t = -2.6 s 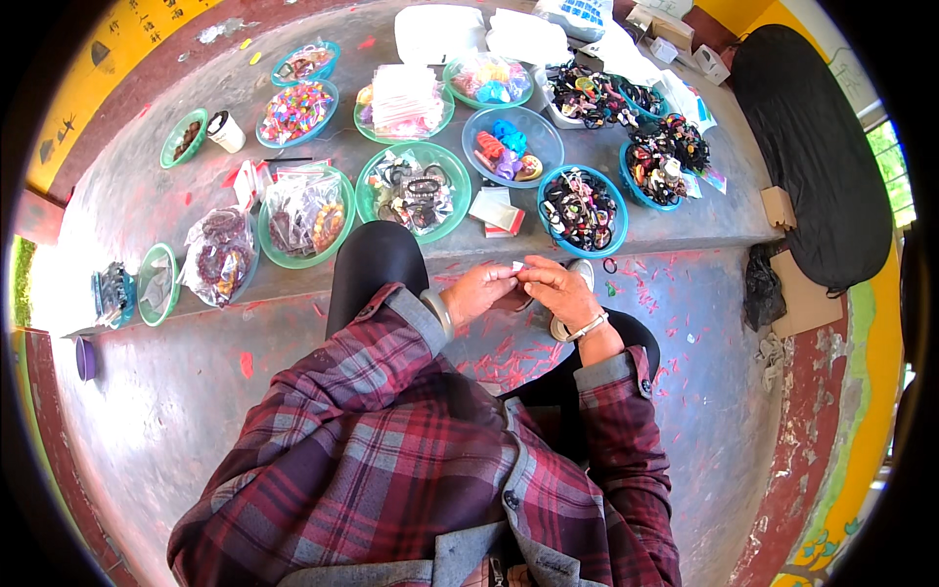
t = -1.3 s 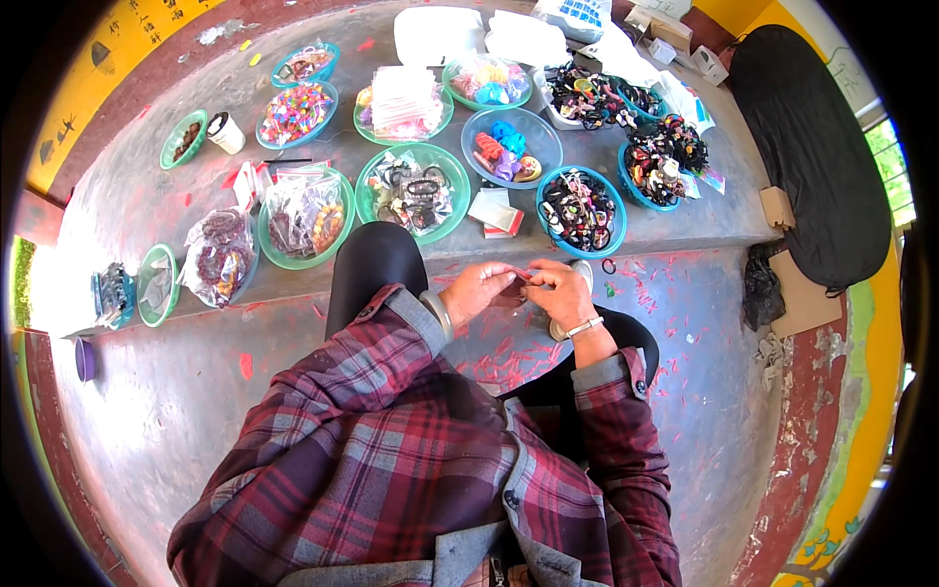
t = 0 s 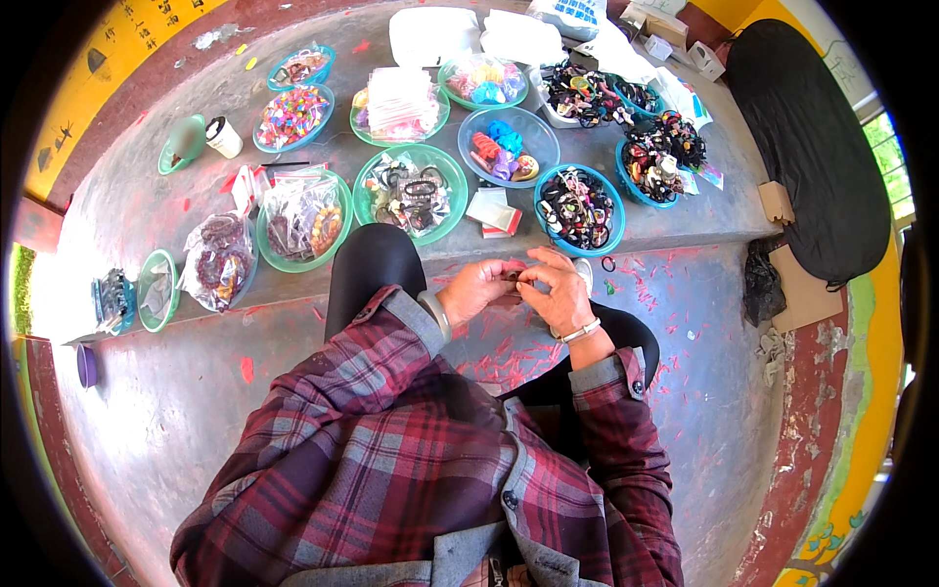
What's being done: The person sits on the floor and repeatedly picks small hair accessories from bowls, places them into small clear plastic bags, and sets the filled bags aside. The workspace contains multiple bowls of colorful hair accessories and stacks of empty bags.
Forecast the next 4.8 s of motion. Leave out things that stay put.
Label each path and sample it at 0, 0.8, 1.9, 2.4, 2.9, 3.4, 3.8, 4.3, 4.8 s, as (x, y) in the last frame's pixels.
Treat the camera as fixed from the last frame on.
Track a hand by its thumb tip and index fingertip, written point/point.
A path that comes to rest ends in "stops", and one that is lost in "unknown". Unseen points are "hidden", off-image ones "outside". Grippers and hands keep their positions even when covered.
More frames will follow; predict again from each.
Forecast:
left hand: (516, 282)/(528, 271) (514, 280)/(526, 272) (515, 287)/(526, 279) (508, 269)/(522, 268) (505, 264)/(518, 267) stops

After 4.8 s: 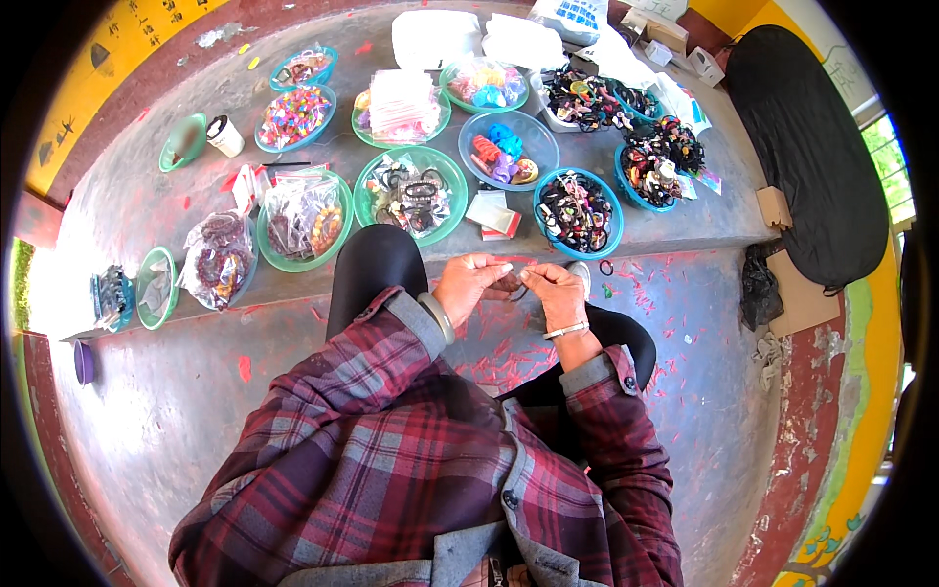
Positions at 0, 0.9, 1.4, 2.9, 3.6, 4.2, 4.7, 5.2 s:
small clear plastic bag with dark hair tie: (509, 283) (529, 283) (555, 288) (541, 290) (528, 302) hidden hidden (520, 307)
left hand: (505, 266)/(511, 269) (517, 274)/(522, 271) (543, 273)/(553, 273) (534, 281)/(541, 270) (524, 300)/(529, 294) (515, 308)/(518, 302) (510, 312)/(510, 309) (515, 308)/(520, 299)
right hand: (525, 274)/(524, 271) (542, 281)/(541, 276) (571, 283)/(569, 280) (557, 285)/(560, 278) (541, 299)/(541, 294) (532, 304)/(535, 300) (523, 308)/(528, 308) (535, 300)/(537, 297)

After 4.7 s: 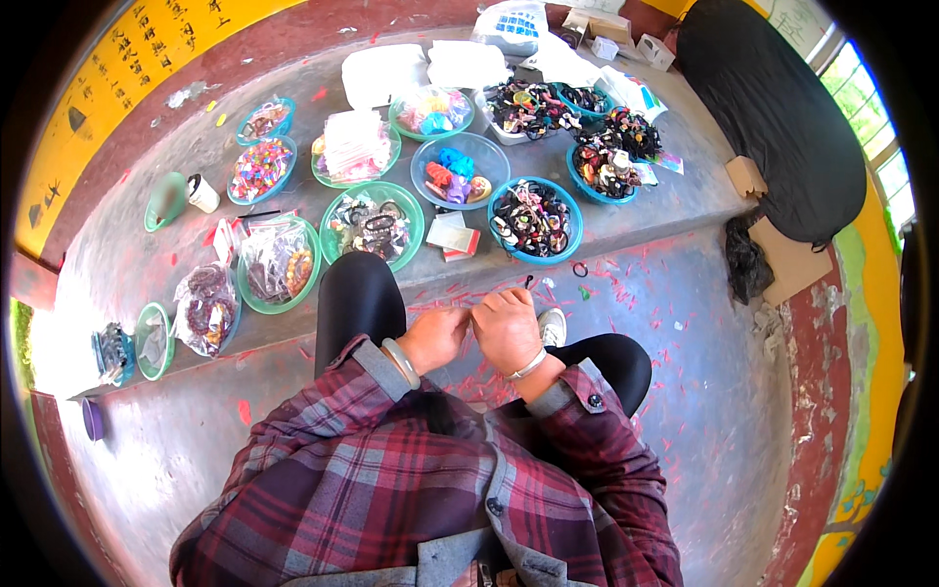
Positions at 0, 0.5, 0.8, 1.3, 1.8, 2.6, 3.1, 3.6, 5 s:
small clear plastic bag with dark hair tie: hidden (474, 318) (470, 313) (469, 319) (473, 316) (432, 287) (434, 291) stops
thin red adhesive backing strip: hidden hidden (482, 301) (481, 301) (479, 301) (491, 295) (501, 299) (520, 288) hidden
left hand: (468, 324)/(468, 322) (470, 320)/(476, 311) (464, 306)/(474, 308) (467, 314)/(474, 304) (471, 313)/(477, 306) (416, 268)/(431, 271) (419, 271)/(436, 274) stops
right hand: (477, 319)/(481, 317) (485, 308)/(487, 306) (495, 296)/(496, 293) (481, 309)/(479, 301) (492, 302)/(493, 295) (502, 296)/(501, 293) (504, 291)/(505, 275) (511, 288)/(511, 281) (655, 302)/(663, 294)

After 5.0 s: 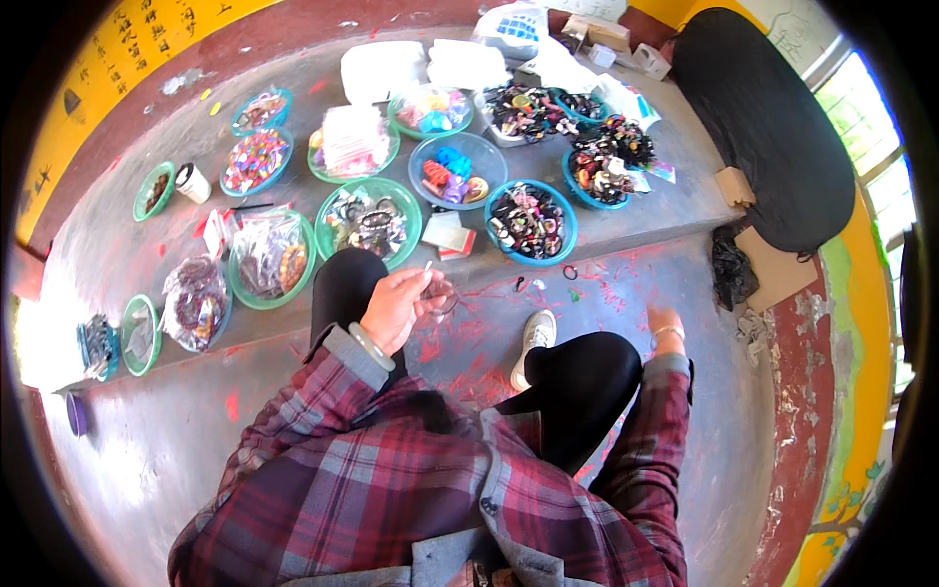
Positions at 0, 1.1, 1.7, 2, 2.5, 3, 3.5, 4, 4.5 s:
small clear plastic bag with dark hair tie: (439, 295) (473, 301) (477, 314) (480, 320) (479, 327) (475, 325) (473, 325) (479, 313) (481, 316)
left hand: (426, 274)/(440, 279) (456, 283)/(475, 282) (467, 295)/(480, 290) (467, 295)/(484, 294) (460, 295)/(484, 296) (464, 298)/(480, 298) (462, 292)/(475, 293) (470, 298)/(481, 294) (469, 298)/(483, 297)
right hand: (645, 306)/(653, 298) (495, 295)/(495, 283) (495, 300)/(493, 292) (504, 304)/(497, 294) (504, 311)/(493, 309) (500, 315)/(487, 311) (503, 307)/(493, 307) (493, 304)/(495, 297) (501, 306)/(505, 304)

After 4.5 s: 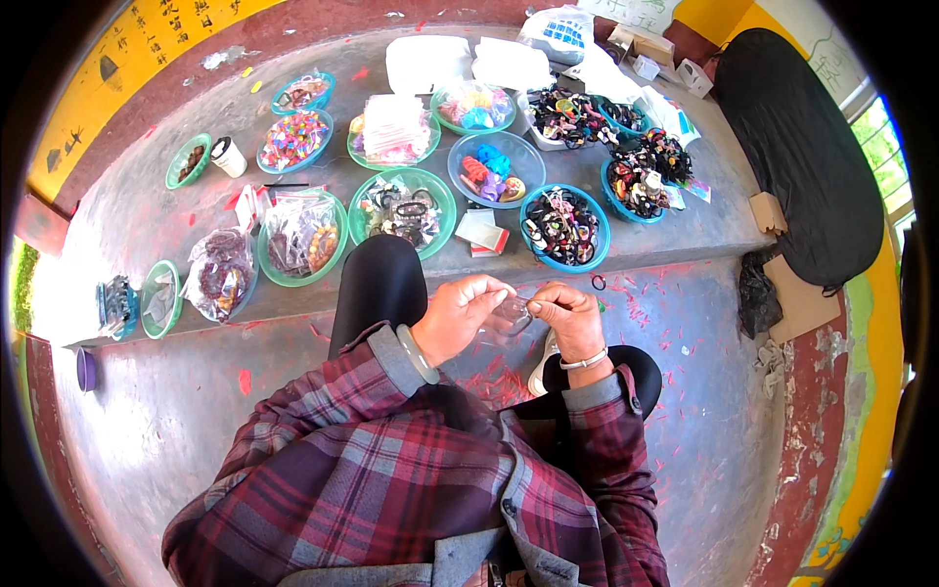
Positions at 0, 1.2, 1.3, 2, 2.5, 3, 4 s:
small clear plastic bag with dark hair tie: (508, 316) (503, 322) (503, 322) (505, 326) (505, 311) (423, 218) (404, 224)
left hand: (499, 295)/(513, 296) (498, 290)/(511, 293) (499, 289)/(511, 291) (500, 312)/(505, 309) (491, 300)/(495, 296) (401, 197)/(404, 194) (463, 246)/(468, 255)

